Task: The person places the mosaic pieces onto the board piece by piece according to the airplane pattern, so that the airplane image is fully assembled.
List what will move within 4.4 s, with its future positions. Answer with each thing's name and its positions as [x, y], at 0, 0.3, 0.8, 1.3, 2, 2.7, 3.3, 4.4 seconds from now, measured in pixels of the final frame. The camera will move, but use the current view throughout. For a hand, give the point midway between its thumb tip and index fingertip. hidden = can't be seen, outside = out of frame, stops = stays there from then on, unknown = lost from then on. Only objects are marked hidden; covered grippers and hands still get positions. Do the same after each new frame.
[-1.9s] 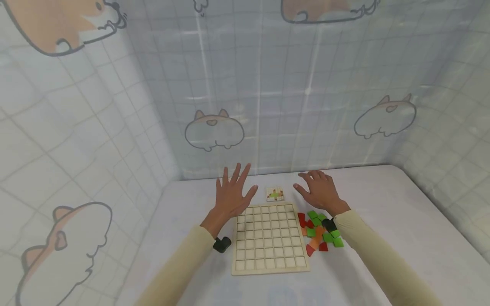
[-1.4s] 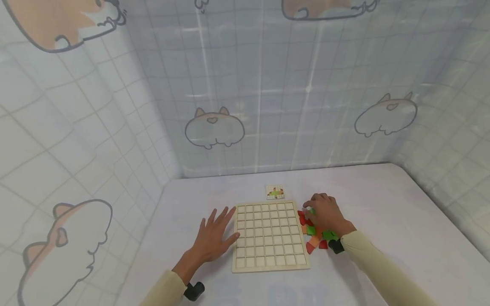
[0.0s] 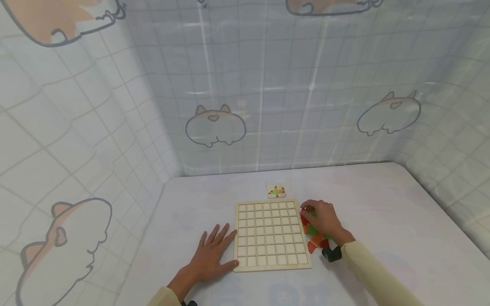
red quarter-circle tile: [303, 212] [299, 213] [293, 217] stops
right hand: [296, 212] [293, 215] [290, 217] [289, 222] [291, 222] [315, 224] [322, 226] [325, 229]

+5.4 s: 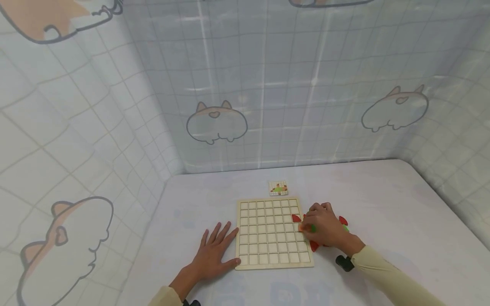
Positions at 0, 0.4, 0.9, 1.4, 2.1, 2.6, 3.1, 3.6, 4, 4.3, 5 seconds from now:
red quarter-circle tile: [343, 221] [343, 221] [343, 221] [343, 221] hidden hidden [343, 220] [340, 218] [338, 214] [334, 214] [316, 222]
right hand: [298, 233] [294, 234] [293, 232] [294, 234] [313, 237] [330, 229] [339, 223] [336, 223] [332, 218] [327, 217] [310, 225]

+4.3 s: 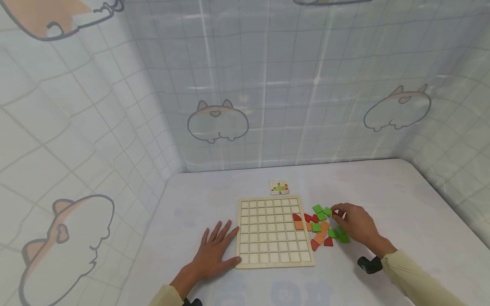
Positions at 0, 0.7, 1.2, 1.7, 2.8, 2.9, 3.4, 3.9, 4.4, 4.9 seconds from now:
red quarter-circle tile: [335, 213] [317, 222] [306, 227] [300, 233] stops
orange square tile: [319, 239] [319, 239] [319, 239] [319, 239] [319, 239] [319, 239] [319, 239] [319, 239] [324, 249] [325, 251]
right hand: [327, 216] [310, 225] [302, 228] [297, 234] [298, 237] [300, 237] [315, 238] [313, 245] [316, 256] [319, 259]

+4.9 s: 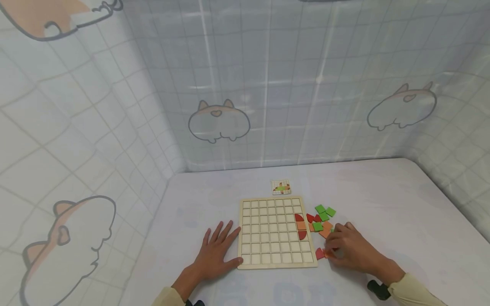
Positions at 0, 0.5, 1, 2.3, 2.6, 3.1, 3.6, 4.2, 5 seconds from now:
orange square tile: [328, 252] [318, 245] [299, 232] [290, 228] stops
orange square tile: [328, 225] hidden hidden hidden hidden hidden [328, 226] [334, 224] [338, 225]
right hand: [322, 260] [313, 249] [294, 236] [284, 233] [289, 232] [307, 233] [319, 234] [330, 231] [334, 228]

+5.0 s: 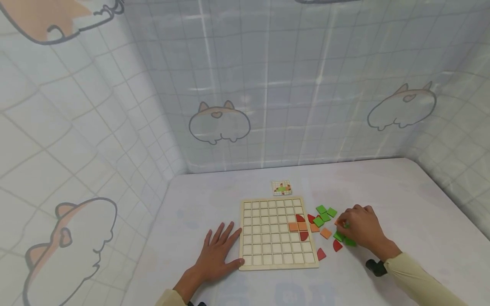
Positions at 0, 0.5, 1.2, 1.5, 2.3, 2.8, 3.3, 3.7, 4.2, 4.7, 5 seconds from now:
orange square tile: [339, 225] [329, 227] [303, 235] [294, 236] stops
right hand: [335, 229] [325, 230] [296, 239] [290, 242] [289, 243] [299, 241] [318, 242] [338, 243] [348, 250] [348, 249] [339, 248]

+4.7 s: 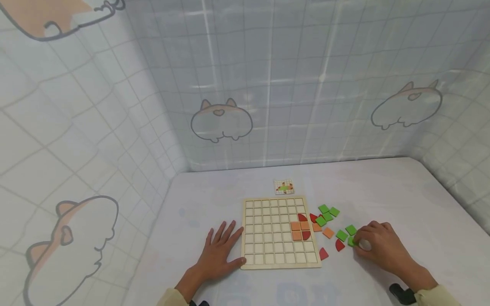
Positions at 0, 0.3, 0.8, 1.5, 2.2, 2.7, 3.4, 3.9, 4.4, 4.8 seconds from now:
green square tile: [353, 241] [344, 240] [317, 237] [289, 228] stops
right hand: [351, 250] [341, 248] [315, 244] [286, 234] [282, 231] [289, 230] [310, 234] [327, 232] [341, 239] [349, 242]

